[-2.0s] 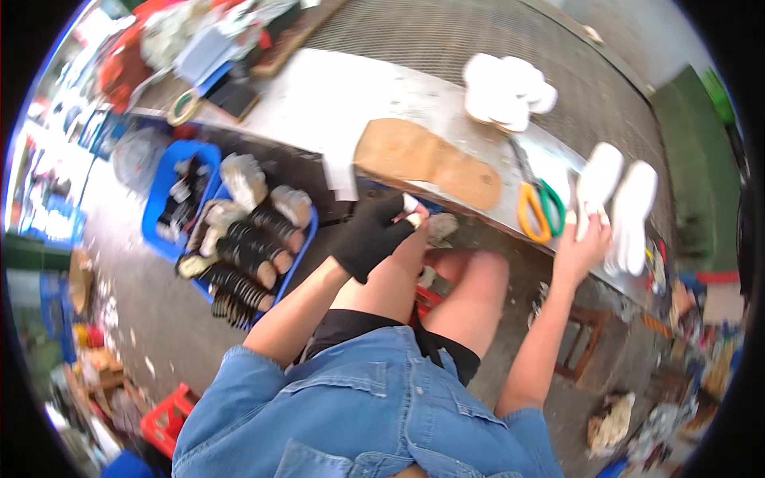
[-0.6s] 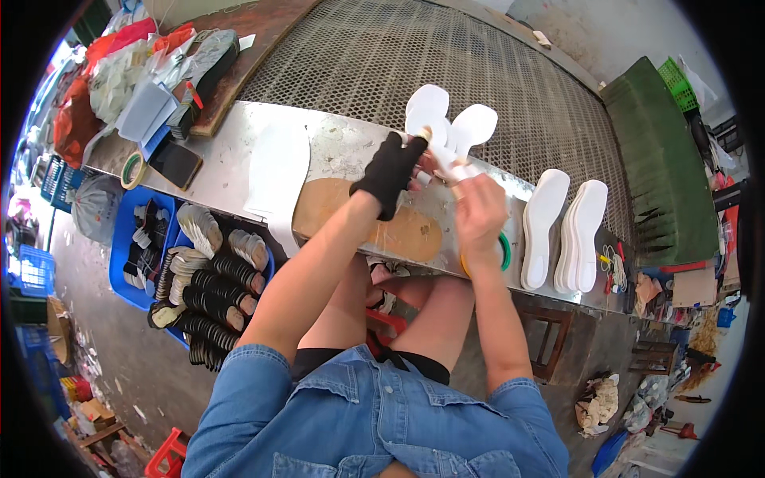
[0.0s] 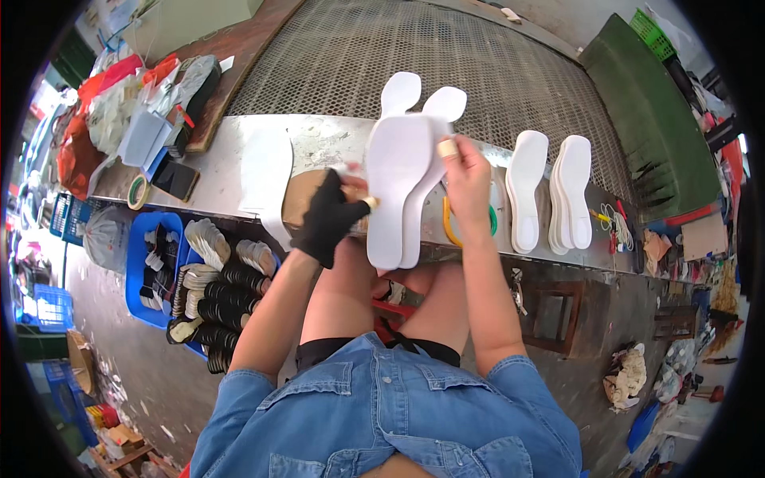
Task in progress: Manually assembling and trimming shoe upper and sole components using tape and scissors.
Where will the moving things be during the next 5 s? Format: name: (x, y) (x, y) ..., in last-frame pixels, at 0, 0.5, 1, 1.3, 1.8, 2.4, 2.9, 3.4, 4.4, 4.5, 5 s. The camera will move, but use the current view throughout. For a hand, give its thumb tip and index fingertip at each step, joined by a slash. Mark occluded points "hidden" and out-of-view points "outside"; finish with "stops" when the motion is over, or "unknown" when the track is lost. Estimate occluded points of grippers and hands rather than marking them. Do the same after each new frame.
white insole board with printed yellow underside: (392, 185) (344, 209) (327, 156) (360, 124) (359, 137) stops
white insole board: (424, 179) (427, 161) (392, 118) stops
white cover piece with a long tail: (265, 171) (265, 171) (265, 171) (265, 171) (265, 171) (266, 193) (314, 167) (392, 248) (399, 221) (398, 220) (369, 249)
white cover piece with a long tail: (265, 171) (265, 171) (265, 171) (265, 171) (265, 171) (264, 194) (310, 172) (393, 254) (403, 220) (403, 219) (379, 224)
left hand: (365, 200)/(356, 170) (316, 209)/(305, 194) (303, 122)/(299, 111) (342, 84)/(340, 78) (241, 168)/(230, 163) (265, 140)/(257, 144) (313, 216)/(304, 205) (380, 239)/(380, 227) (388, 254)/(388, 230) (388, 254)/(387, 229) (359, 243)/(362, 229)
right hand: (440, 146)/(438, 144) (457, 126)/(454, 132) (441, 108)/(450, 104) (445, 119)/(451, 119) (453, 253)/(450, 246) (421, 286)/(420, 281) (339, 214)/(338, 194) (434, 227)/(440, 211) (405, 236)/(406, 233) (403, 238)/(403, 235) (384, 242)/(388, 229)

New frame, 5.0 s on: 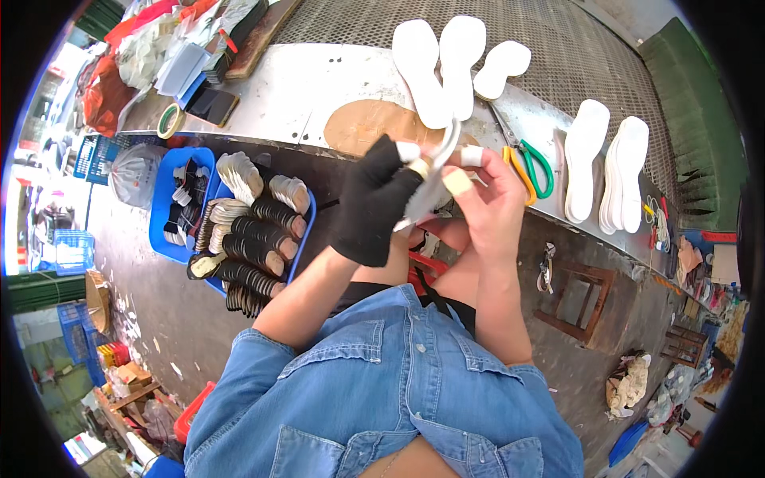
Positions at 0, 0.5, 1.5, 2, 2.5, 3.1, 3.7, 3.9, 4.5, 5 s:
white insole board with printed yellow underside: (421, 72) (421, 72) (415, 53) (559, 131) (450, 164) (444, 149) (432, 114) (431, 115) (451, 122) (443, 121)
white cover piece with a long tail: (428, 179) (238, 161) (371, 152) (414, 120) (399, 86) (437, 56) (379, 107) (378, 111) (395, 102) (377, 108)
white cover piece with a long tail: (447, 149) (564, 214) (309, 98) stops
left hand: (420, 170)/(425, 155) (202, 144)/(213, 121) (339, 149)/(347, 140) (378, 95)/(395, 97) (399, 117)/(403, 80) (404, 109)/(409, 98) (405, 148)/(412, 126) (405, 145)/(415, 122) (436, 159)/(434, 134) (451, 158)/(441, 113)
right hand: (448, 171)/(453, 159) (610, 220)/(601, 201) (414, 88)/(423, 69) (581, 149)/(561, 126) (467, 205)/(477, 163) (466, 190)/(467, 173) (469, 182)/(459, 175) (466, 185)/(456, 177) (498, 155)/(480, 107) (474, 159)/(481, 143)

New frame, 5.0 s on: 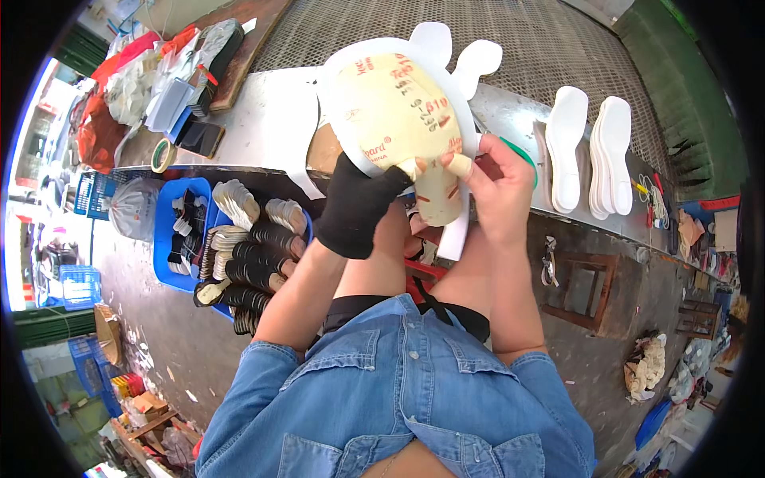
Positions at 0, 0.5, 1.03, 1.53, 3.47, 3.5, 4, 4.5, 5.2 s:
white insole board with printed yellow underside: (409, 131) (405, 134) (425, 142) (433, 149) (446, 186) (443, 150) (413, 107) (432, 171) (417, 167)
white cover piece with a long tail: (342, 129) (342, 126) (368, 132) (381, 125) (420, 193) (434, 172) (404, 221) (355, 244) (401, 178)
left hand: (419, 167)/(407, 124) (391, 143)/(392, 110) (429, 187)/(424, 146) (416, 172)/(414, 146) (396, 185)/(410, 154) (398, 180)/(410, 149) (401, 176)/(407, 170) (389, 206)/(392, 180) (369, 189)/(387, 164)
right hand: (443, 164)/(450, 147) (445, 169)/(442, 171) (469, 115)/(456, 141) (453, 163)/(448, 151) (470, 169)/(439, 179) (479, 172)/(451, 183) (428, 154)/(427, 171) (490, 93)/(422, 119) (453, 132)/(444, 119)

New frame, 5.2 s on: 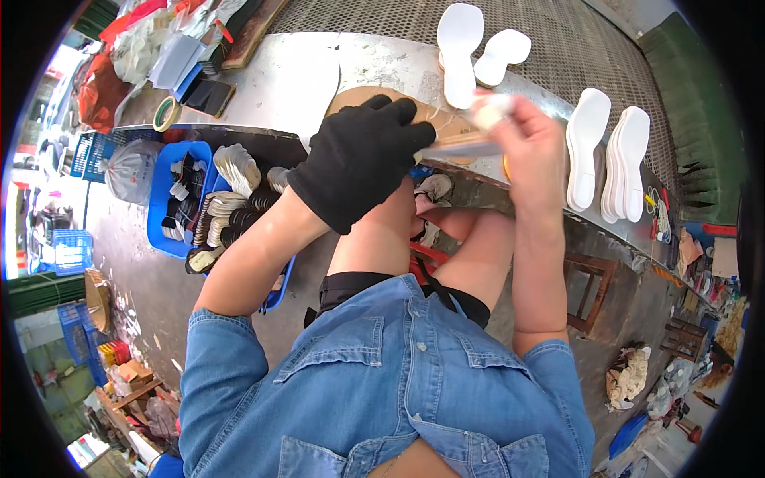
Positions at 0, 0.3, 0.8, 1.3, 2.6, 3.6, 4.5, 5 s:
white insole board with printed yellow underside: (448, 143) (439, 103) (449, 105) (469, 155) (451, 140) (442, 160) (446, 178) (436, 143)
white cover piece with a long tail: (430, 153) (372, 202) (362, 209) (370, 236) (448, 56) (466, 58) (483, 64) (434, 41)
left hand: (394, 160)/(417, 136) (415, 148)/(411, 131) (412, 149)/(406, 112) (416, 203)/(439, 141) (448, 84)/(459, 92) (442, 104)/(454, 109) (440, 124)/(454, 116) (423, 94)/(431, 83)
right hand: (490, 113)/(481, 99) (586, 145)/(573, 122) (500, 122)/(508, 110) (546, 162)/(551, 146) (507, 153)/(517, 144) (469, 191)/(478, 167) (460, 168)/(447, 109) (437, 142)/(448, 150)

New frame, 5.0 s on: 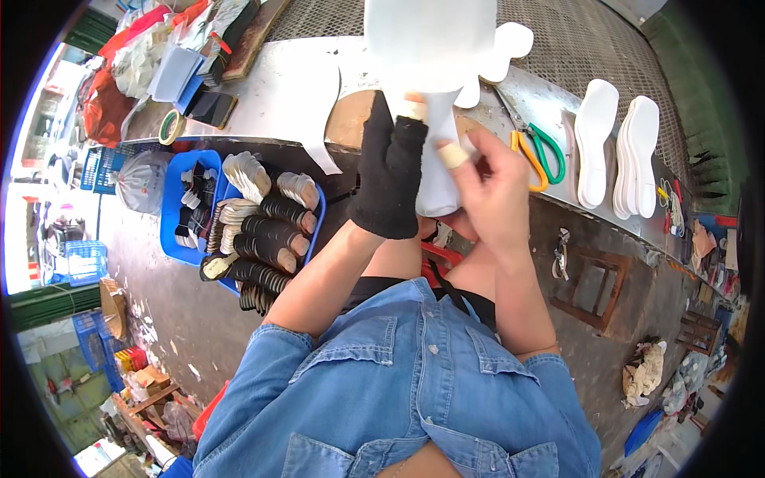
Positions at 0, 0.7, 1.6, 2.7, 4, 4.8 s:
white insole board with printed yellow underside: (438, 149) (440, 164) (415, 164) (397, 229) (413, 236) (417, 242)
white cover piece with a long tail: (428, 42) (324, 89) (293, 163) (281, 226) (293, 201) (320, 151)
scissors with yellow and green handles: (527, 140) (527, 140) (527, 140) (474, 279) (487, 290) (515, 206)
left hand: (419, 99)/(428, 86) (424, 141)/(430, 110) (416, 192)/(394, 132) (409, 260)/(390, 206) (419, 263)/(404, 196) (395, 271)/(421, 188)
right hand: (439, 148)/(451, 154) (467, 145)/(460, 152) (494, 153)/(498, 142) (480, 299)/(500, 278) (480, 316)/(505, 289) (513, 228)/(534, 213)

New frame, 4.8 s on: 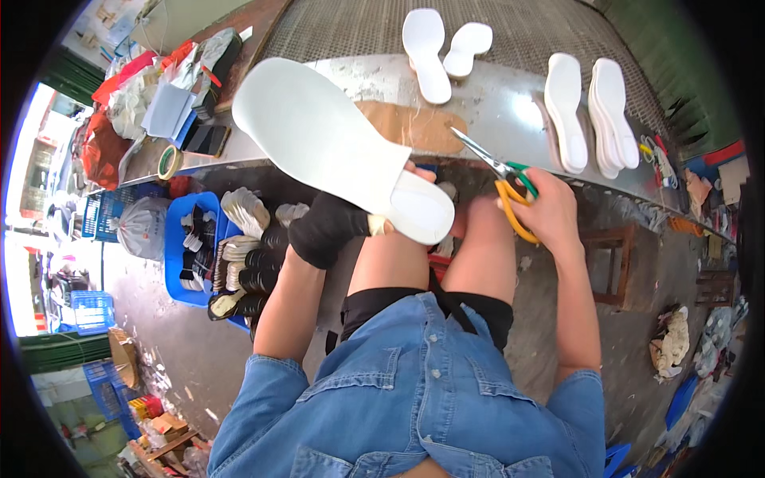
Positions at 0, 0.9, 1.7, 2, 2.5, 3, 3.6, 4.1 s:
white insole board with printed yellow underside: (416, 206) (408, 107) (421, 120) (426, 105) (421, 106) (431, 110) (478, 138) (497, 132)
white cover piece with a long tail: (317, 131) (353, 90) (369, 98) (370, 91) (363, 96) (378, 95) (439, 112) (475, 83)
scissors with yellow and green handles: (504, 176) (503, 123) stops
left hand: (398, 232)/(412, 161) (409, 130)/(407, 116) (427, 158)/(424, 131) (433, 149)/(433, 131) (429, 150)/(427, 131) (436, 153)/(429, 130) (459, 149)/(457, 142) (481, 154)/(479, 153)
right hand: (508, 201)/(524, 183) (464, 176)/(467, 144) (455, 137)/(460, 149) (464, 144)/(453, 134) (464, 182)/(457, 163) (477, 177)/(463, 176) (491, 123)/(477, 107) (515, 119)/(475, 124)

